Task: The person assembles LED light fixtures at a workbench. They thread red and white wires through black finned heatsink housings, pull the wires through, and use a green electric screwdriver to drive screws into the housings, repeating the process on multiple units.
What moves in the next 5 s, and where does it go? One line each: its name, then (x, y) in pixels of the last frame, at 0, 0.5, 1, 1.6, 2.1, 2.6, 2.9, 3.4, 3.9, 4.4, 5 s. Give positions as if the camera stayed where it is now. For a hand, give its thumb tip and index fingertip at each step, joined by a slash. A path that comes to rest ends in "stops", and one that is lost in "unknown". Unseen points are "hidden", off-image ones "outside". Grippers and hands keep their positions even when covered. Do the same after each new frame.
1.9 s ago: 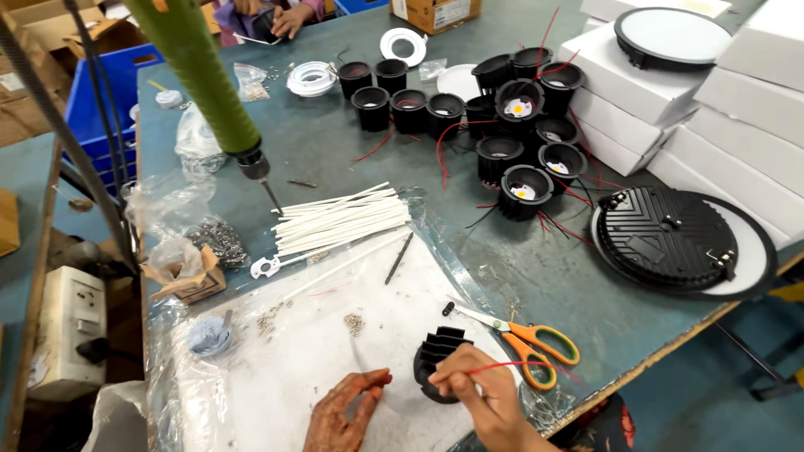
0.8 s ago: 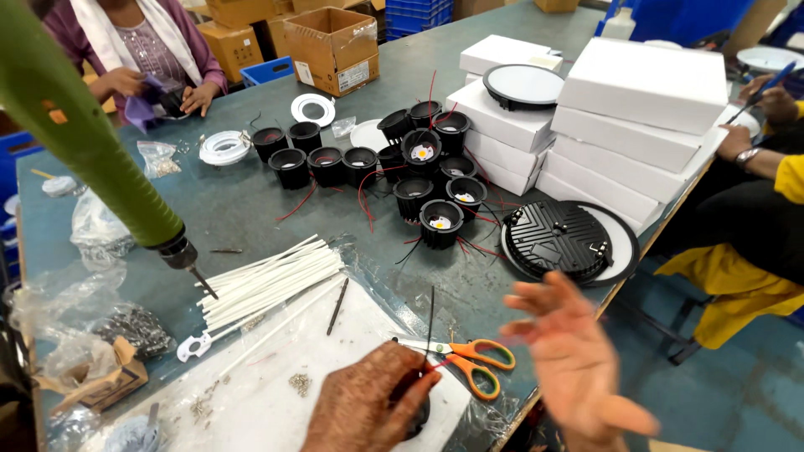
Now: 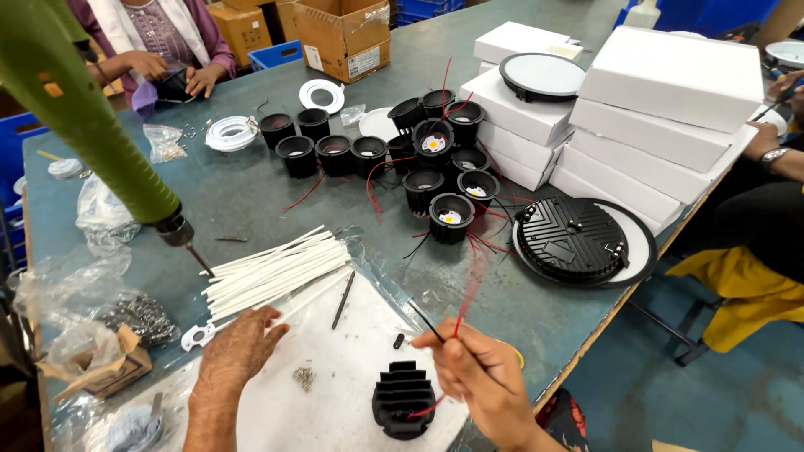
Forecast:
white wire sleeve tube: hidden hidden (286, 292) (339, 257) (326, 294) (308, 287) (308, 289) (307, 288) (306, 292) (314, 298) (325, 300)
left hand: (296, 318)/(283, 306) (280, 311)/(270, 296) (267, 313)/(260, 301) (313, 307)/(310, 299) (358, 308)/(355, 294) (346, 296)/(346, 285) (344, 298)/(346, 286) (346, 297)/(346, 287) (341, 302)/(342, 291) (369, 319)/(365, 306) (381, 326)/(378, 313)
right hand: (452, 345)/(417, 344) (472, 337)/(447, 323) (502, 363)/(489, 337) (498, 362)/(480, 354) (507, 381)/(492, 378) (507, 376)/(496, 385) (510, 378)/(499, 387) (509, 378)/(497, 385) (502, 377)/(492, 386) (485, 378)/(473, 387) (472, 374)/(462, 379)

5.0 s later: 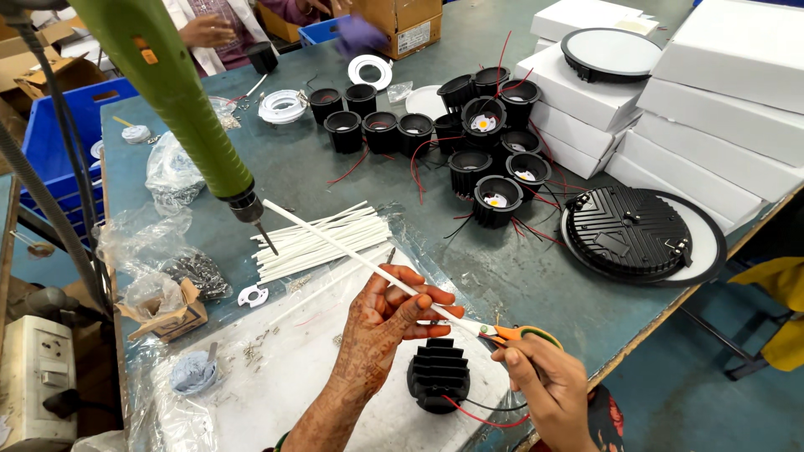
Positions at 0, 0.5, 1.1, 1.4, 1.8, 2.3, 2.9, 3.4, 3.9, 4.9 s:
black finned heatsink housing with red and black wires: (438, 375) (438, 375) (438, 375) (438, 375) (438, 375) (438, 375) (438, 375) (438, 375) (470, 379) (446, 366)
white wire sleeve tube: (371, 265) (376, 274) (267, 305) (261, 362) (271, 349) (411, 293) (337, 325) (511, 399) (483, 374) (524, 411)
left hand: (425, 295)/(421, 283) (439, 309)/(436, 296) (453, 372)/(452, 361) (434, 386)/(435, 376) (445, 403)/(448, 384) (427, 367)/(438, 352) (428, 392)/(438, 379) (427, 398)/(436, 382) (432, 397)/(438, 379) (417, 403)/(427, 385)
right hand: (513, 354)/(501, 359) (504, 355)/(493, 362) (470, 393)/(446, 375) (431, 402)/(418, 380) (429, 407)/(422, 389) (436, 374)/(420, 352) (428, 393)/(429, 374) (427, 396)/(426, 377) (475, 417)/(470, 367) (452, 411)/(456, 389)

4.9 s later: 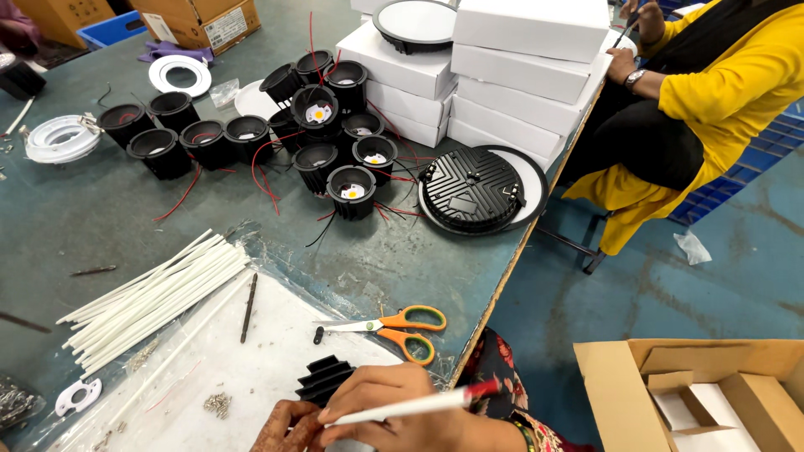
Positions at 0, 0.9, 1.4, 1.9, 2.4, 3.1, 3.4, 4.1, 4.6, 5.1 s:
black finned heatsink housing with red and black wires: (329, 387) (314, 389) (303, 423) (316, 432) (306, 425) (329, 413) (341, 414) (350, 419) stops
white wire sleeve tube: (400, 408) (286, 400) (334, 346) (361, 310) (343, 301) (334, 325) (357, 314) (374, 326) (354, 360) (348, 370)
left hand: (327, 424)/(331, 402) (325, 420)/(311, 401) (345, 416)/(316, 381) (350, 429)/(331, 397) (334, 417)/(332, 403) (335, 424)/(330, 405) (346, 421)/(336, 409) (350, 391)/(309, 322) (353, 350)/(332, 330) (330, 357)/(304, 335)
right hand: (330, 441)/(328, 418) (295, 442)/(314, 407) (332, 387)/(320, 380) (348, 387)/(336, 379) (335, 397)/(324, 377) (347, 413)/(329, 389) (345, 410)/(329, 394) (363, 415)/(346, 389) (349, 437)/(355, 421) (353, 416)/(341, 410)

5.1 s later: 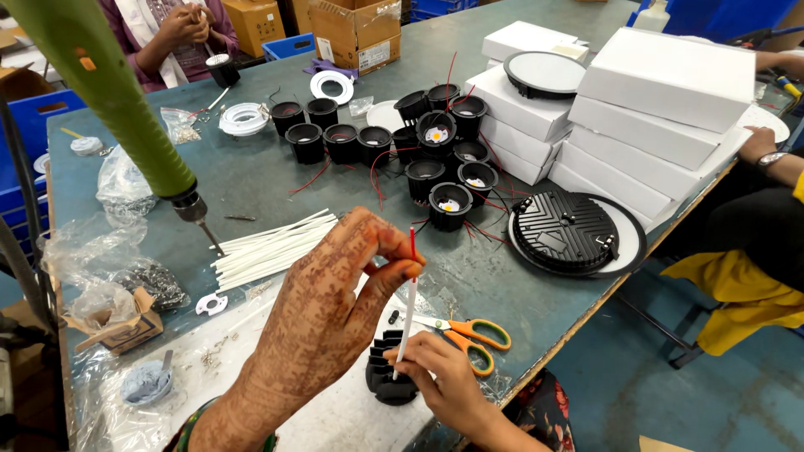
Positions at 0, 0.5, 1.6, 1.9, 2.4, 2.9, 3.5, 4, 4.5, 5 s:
black finned heatsink housing with red and black wires: (393, 369) (393, 369) (393, 369) (393, 369) (393, 369) (393, 369) (397, 354) (403, 353) (509, 317) (498, 296)
white wire sleeve tube: (406, 324) (411, 317) (392, 337) (383, 331) (420, 329) (422, 339) (401, 302) (431, 290) (463, 258) (417, 287)
left hand: (415, 271)/(402, 252) (416, 270)/(419, 243) (385, 295)/(382, 280) (383, 285)/(382, 265) (419, 295)/(425, 265) (385, 320)/(388, 286) (408, 349)/(396, 314) (383, 329)/(369, 292) (389, 341)/(386, 321) (476, 324)/(478, 301)
right hand: (398, 367)/(391, 358) (402, 368)/(392, 353) (397, 378)/(393, 372) (395, 381)/(388, 370) (414, 372)/(407, 363) (436, 361)/(445, 327) (392, 395)/(396, 331) (400, 376)/(421, 317) (553, 289)/(497, 257) (524, 277)/(480, 269)

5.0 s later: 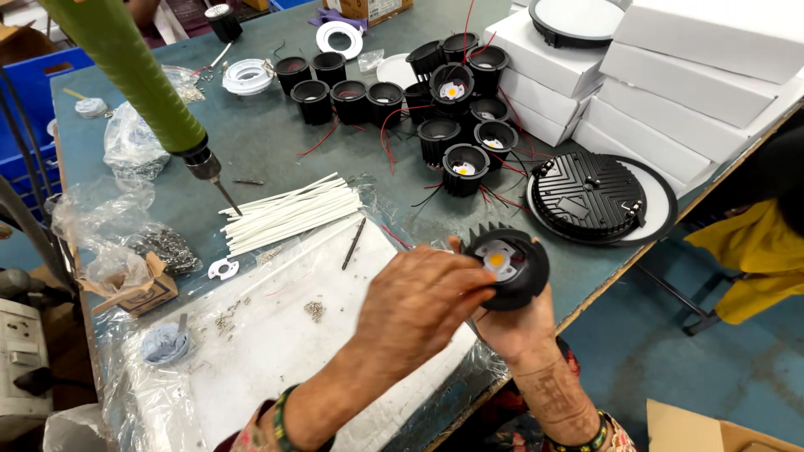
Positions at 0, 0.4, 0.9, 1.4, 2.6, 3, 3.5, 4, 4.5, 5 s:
black finned heatsink housing with red and black wires: (505, 266) (500, 277) (486, 282) (467, 273) (440, 288) (441, 280) (452, 282) (450, 289) (449, 282) (456, 278)
white wire sleeve tube: (421, 255) (419, 253) (416, 250) (419, 247) (410, 249) (418, 242) (503, 243) (539, 249) (512, 247) (514, 243)
left hand: (479, 296)/(482, 272) (491, 273)/(493, 254) (485, 281)/(484, 267) (473, 295)/(471, 280) (448, 300)/(442, 289) (425, 288)/(428, 279) (423, 299)/(423, 300) (438, 283)/(433, 265) (428, 282)/(428, 266) (404, 276)/(407, 269)
right hand: (534, 246)/(487, 237) (529, 250)/(488, 246) (511, 255)/(478, 254) (507, 254)/(468, 252) (473, 269)/(444, 256) (476, 267)/(463, 245) (465, 288)/(495, 245) (437, 314)/(494, 273) (455, 293)/(497, 254) (463, 293)/(495, 251)

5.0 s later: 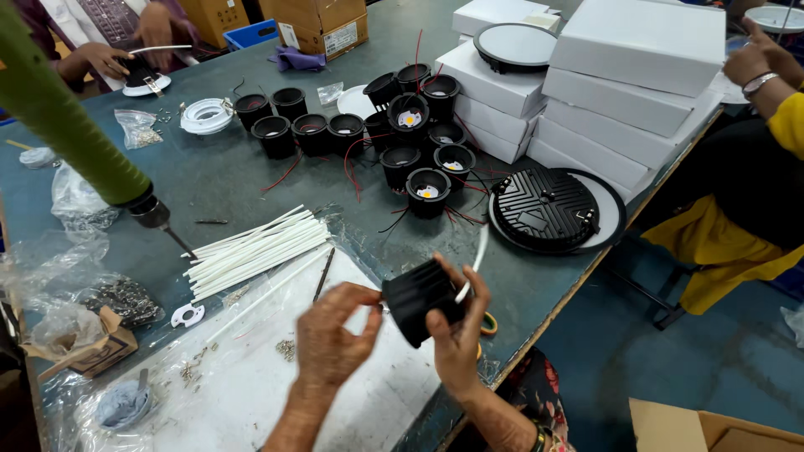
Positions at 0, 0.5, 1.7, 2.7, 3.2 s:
black finned heatsink housing with red and black wires: (423, 301) (369, 360) (357, 364) (355, 356) (354, 352)
white wire sleeve tube: (477, 261) (374, 293) (374, 343) (359, 339) (360, 333)
left hand: (374, 304)/(377, 297) (373, 297)/(389, 276) (369, 380)/(372, 355) (366, 379)/(351, 369) (351, 370)/(355, 360)
right hand: (432, 315)/(460, 270) (363, 391)/(358, 357) (379, 313)/(375, 306) (350, 308)/(349, 302) (348, 297)/(349, 291)

